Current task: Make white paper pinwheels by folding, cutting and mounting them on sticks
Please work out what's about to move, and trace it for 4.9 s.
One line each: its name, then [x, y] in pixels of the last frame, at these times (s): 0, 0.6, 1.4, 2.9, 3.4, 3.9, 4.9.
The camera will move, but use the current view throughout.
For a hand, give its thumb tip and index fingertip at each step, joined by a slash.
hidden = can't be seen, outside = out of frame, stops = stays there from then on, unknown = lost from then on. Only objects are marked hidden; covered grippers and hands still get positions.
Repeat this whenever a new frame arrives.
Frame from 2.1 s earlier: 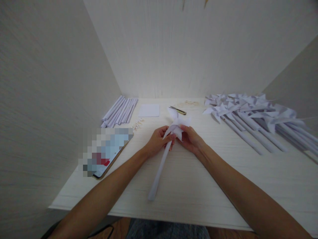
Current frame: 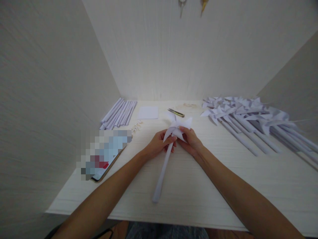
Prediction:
white paper pinwheel head: [177, 126] [186, 119] [161, 104] [263, 118] [262, 119] stops
rolled white paper stick: [164, 164] [171, 150] [167, 139] [286, 149] [284, 150] [289, 153] [289, 153]
left hand: [178, 138]/[175, 139] [179, 143]/[179, 141] [168, 129]/[165, 127] [167, 131]/[165, 128] [167, 131]/[166, 128] [167, 131]/[166, 128] [167, 131]/[165, 133]
right hand: [177, 128]/[178, 130] [192, 117]/[191, 120] [162, 141]/[169, 143] [282, 152]/[281, 149] [283, 153]/[286, 150] [281, 149]/[287, 150] [170, 133]/[170, 136]

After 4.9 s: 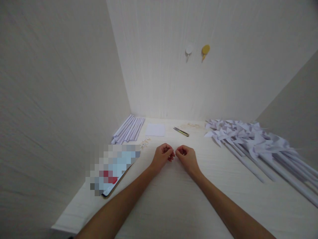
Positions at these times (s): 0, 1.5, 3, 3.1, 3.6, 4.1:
square white paper sheet: [156, 129] [159, 129] [178, 142] [179, 143] [179, 144] [183, 151]
left hand: [174, 150]/[172, 151] [165, 134]/[159, 133] [169, 144]/[165, 144] [169, 144]/[165, 144] [170, 145]/[167, 145] [172, 148]/[171, 140]
right hand: [177, 152]/[176, 155] [178, 148]/[180, 152] [192, 144]/[193, 148] [198, 145]/[200, 150] [198, 148]/[201, 140] [194, 156]/[192, 151]

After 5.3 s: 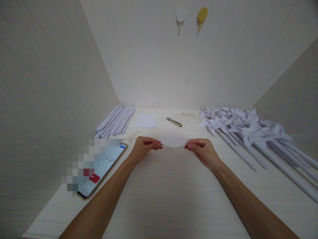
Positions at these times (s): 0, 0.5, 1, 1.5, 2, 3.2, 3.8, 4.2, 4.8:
square white paper sheet: [173, 139] [171, 136] [170, 135] [170, 134] [165, 136] [179, 163] [183, 165] stops
left hand: [160, 144]/[161, 143] [159, 138]/[158, 141] [158, 138]/[157, 141] [157, 137]/[150, 140] [167, 138]/[167, 137] [183, 164]/[180, 159] [185, 170]/[183, 166] stops
right hand: [186, 146]/[187, 144] [183, 142]/[186, 143] [183, 142]/[185, 143] [181, 143]/[183, 144] [173, 148]/[175, 149] [181, 144]/[179, 146] [186, 144]/[185, 146] [186, 145]/[187, 146] [186, 145]/[188, 147]

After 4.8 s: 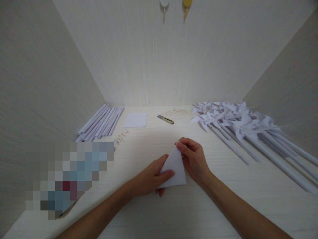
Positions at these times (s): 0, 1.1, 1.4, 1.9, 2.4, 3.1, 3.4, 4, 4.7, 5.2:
square white paper sheet: [174, 168] [174, 167] [174, 168] [174, 168] [175, 170] [176, 165] [169, 152] [160, 149] stops
left hand: [176, 172]/[176, 168] [176, 172]/[174, 169] [176, 173]/[174, 170] [175, 173]/[174, 170] [176, 174]/[173, 173] [175, 171]/[172, 169] [162, 149]/[161, 148] [149, 138]/[152, 138] [145, 138]/[151, 137] [143, 136]/[149, 135]
right hand: [176, 144]/[179, 146] [175, 144]/[176, 148] [175, 144]/[176, 149] [176, 144]/[174, 148] [177, 143]/[178, 151] [180, 139]/[175, 147] [185, 134]/[178, 138] [175, 139]/[177, 149] [181, 135]/[175, 137] [178, 136]/[174, 139]

